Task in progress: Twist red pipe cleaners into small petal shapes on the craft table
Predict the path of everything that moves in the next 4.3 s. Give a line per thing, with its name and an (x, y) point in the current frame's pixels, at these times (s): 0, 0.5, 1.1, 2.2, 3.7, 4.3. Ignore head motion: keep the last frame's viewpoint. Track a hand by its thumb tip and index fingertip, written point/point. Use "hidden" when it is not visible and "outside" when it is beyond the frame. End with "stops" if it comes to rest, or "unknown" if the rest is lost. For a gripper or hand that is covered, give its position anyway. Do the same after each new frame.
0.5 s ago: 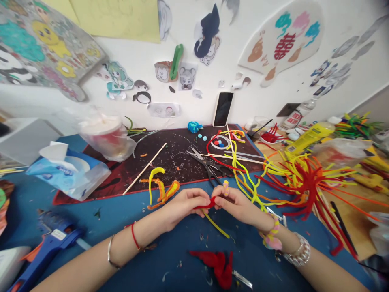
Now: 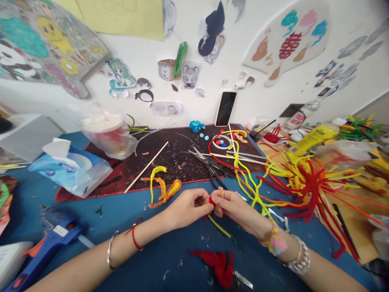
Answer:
left hand: (212, 205)/(210, 210) (212, 206)/(203, 211) (213, 198)/(209, 197) (216, 204)/(213, 206) (210, 198)/(211, 201) (213, 207)/(214, 214)
right hand: (213, 197)/(217, 207) (211, 204)/(215, 211) (213, 198)/(212, 197) (218, 199)/(225, 209) (218, 194)/(217, 197) (218, 198)/(220, 203)

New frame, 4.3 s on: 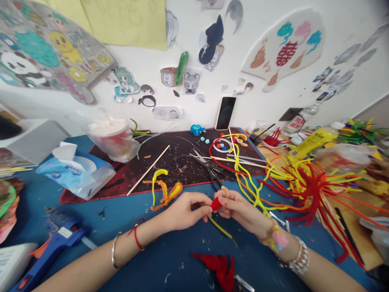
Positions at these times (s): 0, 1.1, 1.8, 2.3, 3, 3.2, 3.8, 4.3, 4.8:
red pipe cleaner petal: (216, 204) (212, 202) (214, 204) (213, 202) (214, 202) (214, 204) (216, 255) (211, 258) (211, 258)
left hand: (214, 209)/(215, 216) (212, 202)/(211, 208) (210, 211)/(208, 218) (211, 209)/(212, 219) (210, 208)/(208, 219) (211, 206)/(208, 222) (219, 250)/(222, 254) (211, 228)/(212, 234) (208, 219)/(212, 220)
right hand: (219, 200)/(221, 205) (216, 200)/(223, 212) (217, 198)/(223, 212) (217, 198)/(224, 209) (216, 204)/(216, 214) (215, 207)/(217, 216) (231, 180)/(240, 194) (258, 163)/(260, 176) (246, 175)/(248, 176)

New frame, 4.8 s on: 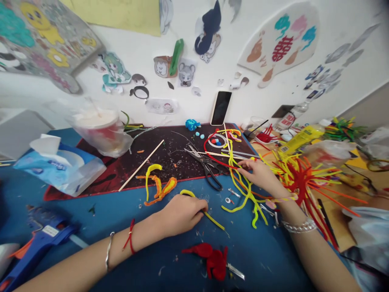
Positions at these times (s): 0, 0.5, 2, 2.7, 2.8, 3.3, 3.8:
red pipe cleaner: (214, 158) (218, 154) (208, 192) stops
left hand: (202, 213)/(206, 213) (207, 207)/(209, 205) (206, 191)/(207, 199) (205, 190)/(207, 196) (206, 191)/(208, 197) (207, 194)/(207, 207) (206, 197)/(205, 205)
right hand: (239, 170)/(241, 170) (243, 165)/(241, 164) (218, 192)/(213, 190) (217, 188)/(211, 180) stops

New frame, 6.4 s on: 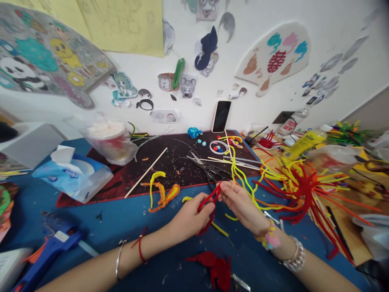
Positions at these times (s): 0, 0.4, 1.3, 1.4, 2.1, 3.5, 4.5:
red pipe cleaner: (211, 196) (212, 199) (210, 197) (213, 194) (226, 190) (225, 194) (221, 215)
left hand: (214, 203)/(215, 207) (210, 201)/(213, 215) (211, 202)/(211, 212) (212, 203)/(210, 211) (211, 206)/(215, 213) (214, 215)/(210, 217) (224, 232)/(230, 231)
right hand: (222, 186)/(219, 188) (215, 193)/(211, 199) (222, 187)/(218, 187) (227, 182)/(223, 182) (240, 172)/(242, 173) (238, 174)/(241, 172) (227, 184)/(225, 184)

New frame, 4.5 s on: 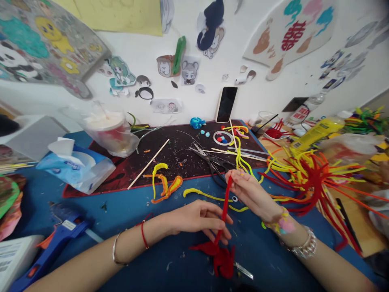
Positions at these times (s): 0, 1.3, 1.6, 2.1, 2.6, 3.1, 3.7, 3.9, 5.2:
red pipe cleaner: (226, 207) (181, 155) (174, 148) (180, 151) (184, 155) (199, 174) (173, 160) (183, 165) (215, 193)
cut length of red pipe cleaner: hidden hidden hidden hidden hidden hidden (184, 155) (198, 171) (232, 188)
black-handled scissors: (211, 163) (228, 167) (229, 167) (216, 180) (220, 178) (227, 174) (244, 168) (228, 173) (207, 162)
left hand: (228, 225)/(235, 223) (181, 152)/(191, 149) (172, 145)/(181, 143) (173, 147)/(183, 146) (177, 150)/(186, 154) (192, 161)/(187, 179) (172, 149)/(172, 163) (180, 153)/(185, 164) (195, 193)/(210, 163)
right hand: (232, 176)/(229, 176) (239, 171)/(230, 172) (255, 203)/(224, 195) (283, 250)/(230, 230) (260, 215)/(224, 215) (254, 196)/(227, 213) (261, 193)/(240, 207) (226, 181)/(226, 178) (225, 202)/(215, 198)

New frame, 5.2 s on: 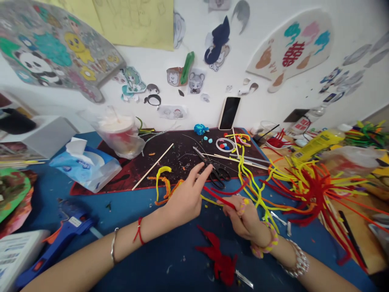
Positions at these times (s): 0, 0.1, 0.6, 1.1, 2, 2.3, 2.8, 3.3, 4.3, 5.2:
red pipe cleaner: (218, 197) (215, 194) (213, 181) (203, 186) (206, 191) (206, 190) (210, 195) (213, 193) (214, 194) (208, 188)
left hand: (198, 196)/(214, 168) (200, 196)/(211, 166) (204, 180)/(205, 172) (191, 168)/(194, 168) (199, 175)/(203, 176) (199, 173)/(203, 178) (206, 183)/(208, 181) (212, 192)/(215, 192) (209, 188)/(210, 190) (200, 180)/(200, 181)
right hand: (227, 206)/(217, 202) (226, 203)/(217, 201) (218, 198)/(227, 210) (215, 216)/(210, 202) (213, 216)/(202, 213) (215, 214)/(202, 210) (215, 209)/(208, 205) (217, 202)/(213, 204) (216, 201)/(213, 195) (222, 204)/(216, 197)

